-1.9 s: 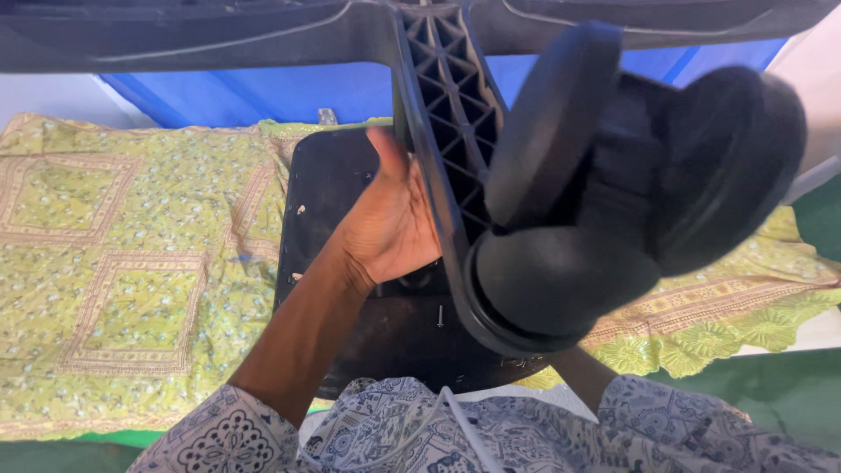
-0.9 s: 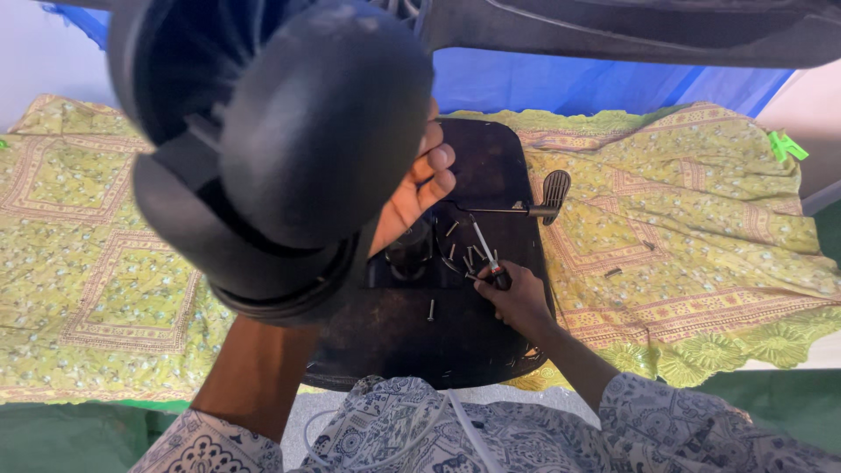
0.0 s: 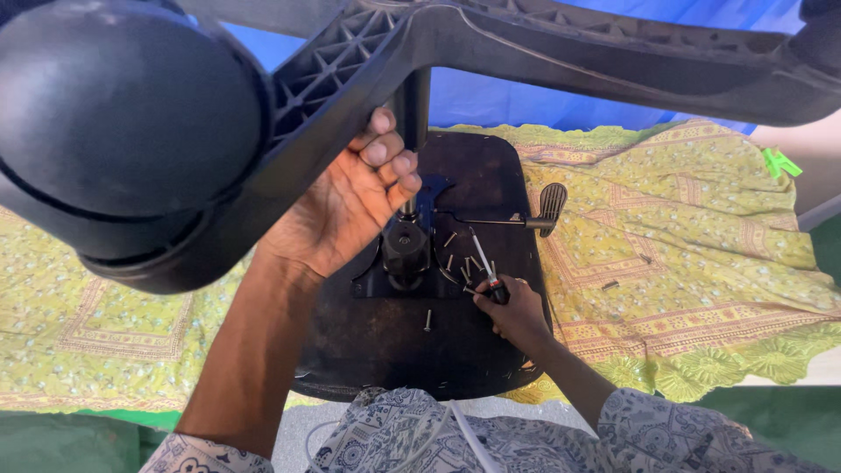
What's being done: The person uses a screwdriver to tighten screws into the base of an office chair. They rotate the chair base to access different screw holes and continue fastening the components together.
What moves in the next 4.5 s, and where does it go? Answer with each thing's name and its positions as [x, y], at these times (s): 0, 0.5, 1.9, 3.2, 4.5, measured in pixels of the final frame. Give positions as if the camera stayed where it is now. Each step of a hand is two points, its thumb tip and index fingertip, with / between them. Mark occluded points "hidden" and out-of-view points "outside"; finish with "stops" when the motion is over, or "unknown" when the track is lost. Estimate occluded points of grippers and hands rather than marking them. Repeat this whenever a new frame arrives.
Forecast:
black wheeled chair base with gas lift and mounting plate: [409, 92] [410, 108] [411, 66] [415, 64] [356, 78]
screwdriver with black and red handle: [491, 276] [496, 277] [507, 277] [521, 276] [550, 218]
left hand: [329, 123]/[355, 146] [442, 224]/[386, 225] [417, 180]/[383, 156] [406, 206]/[378, 177] [429, 287]/[404, 239]
right hand: [474, 298]/[481, 295] [479, 297]/[487, 294] [490, 297]/[496, 292] [496, 302]/[512, 287] [543, 221]/[571, 209]

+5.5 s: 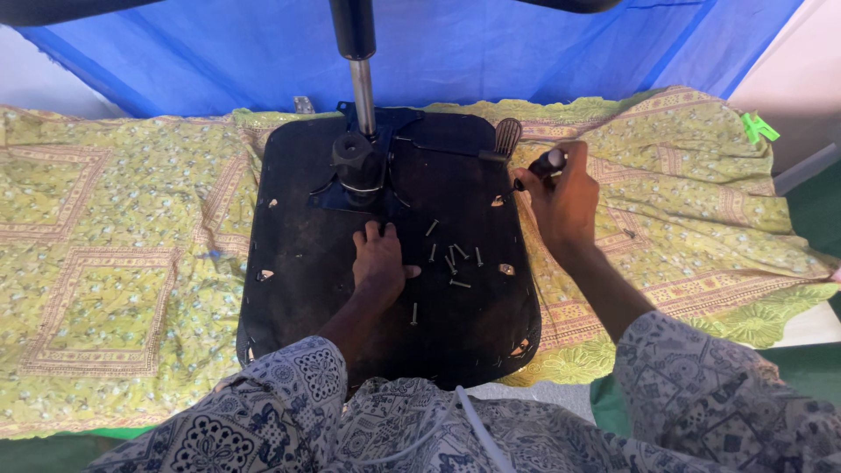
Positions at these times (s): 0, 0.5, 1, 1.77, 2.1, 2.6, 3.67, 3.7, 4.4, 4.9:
screwdriver with black and red handle: [536, 172] [534, 161] [542, 163] [522, 165] [519, 164] [519, 162] [507, 157] stops
left hand: [416, 275]/[388, 226] [417, 275]/[388, 224] [420, 276]/[388, 223] [452, 221]/[437, 198] [506, 173]/[514, 143] [517, 178]/[518, 157] [509, 177]/[511, 154] [509, 178]/[511, 155] [506, 167]/[497, 150] [507, 171]/[500, 159]
right hand: [520, 171]/[554, 155] [525, 157]/[549, 140] [535, 154]/[561, 139] [522, 138]/[546, 134] [514, 154]/[537, 147] [537, 164]/[523, 151] [519, 158]/[517, 141] [521, 159]/[515, 142] [491, 140]/[521, 121] [507, 153]/[530, 117]

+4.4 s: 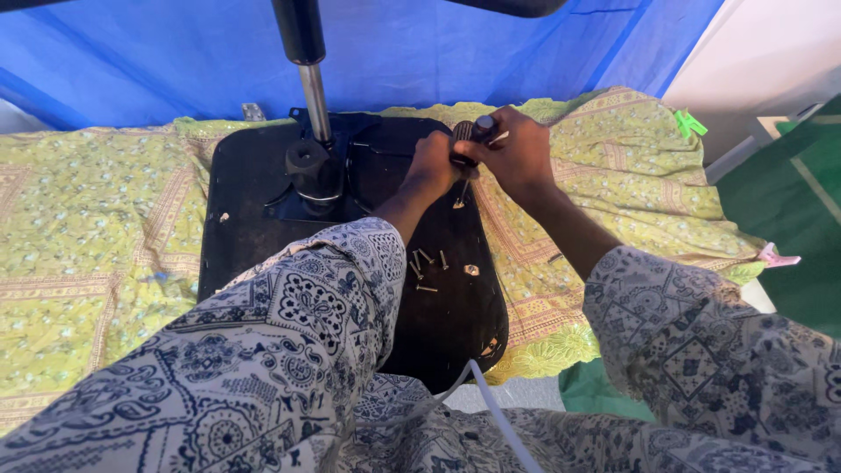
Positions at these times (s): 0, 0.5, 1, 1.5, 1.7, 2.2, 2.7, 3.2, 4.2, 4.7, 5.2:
right hand: [461, 146]/[488, 127] [476, 157]/[494, 125] [469, 150]/[485, 124] [475, 140]/[490, 121] stops

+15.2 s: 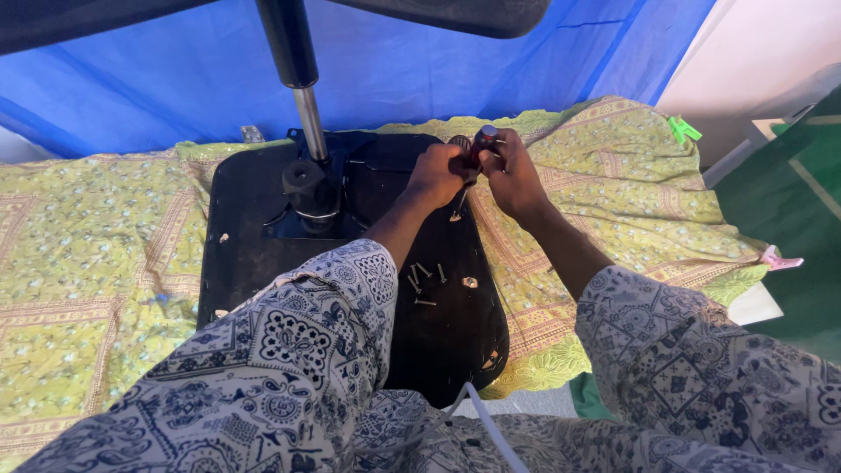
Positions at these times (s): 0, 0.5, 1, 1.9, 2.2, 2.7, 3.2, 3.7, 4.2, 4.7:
left hand: [468, 173]/[469, 155] [479, 175]/[468, 157] [482, 172]/[468, 160] [474, 173]/[455, 150] [481, 177]/[474, 163] [484, 179]/[469, 160] [483, 175]/[465, 154] [477, 172]/[461, 157] [472, 178]/[464, 168] [470, 177]/[457, 167]
right hand: [481, 153]/[486, 135] [471, 152]/[480, 133] [476, 150]/[486, 135] [464, 155]/[487, 138] [478, 157]/[488, 133] [477, 153]/[491, 136] [472, 153]/[486, 132] [468, 152]/[488, 120] [471, 158]/[477, 120] [466, 152]/[477, 146]

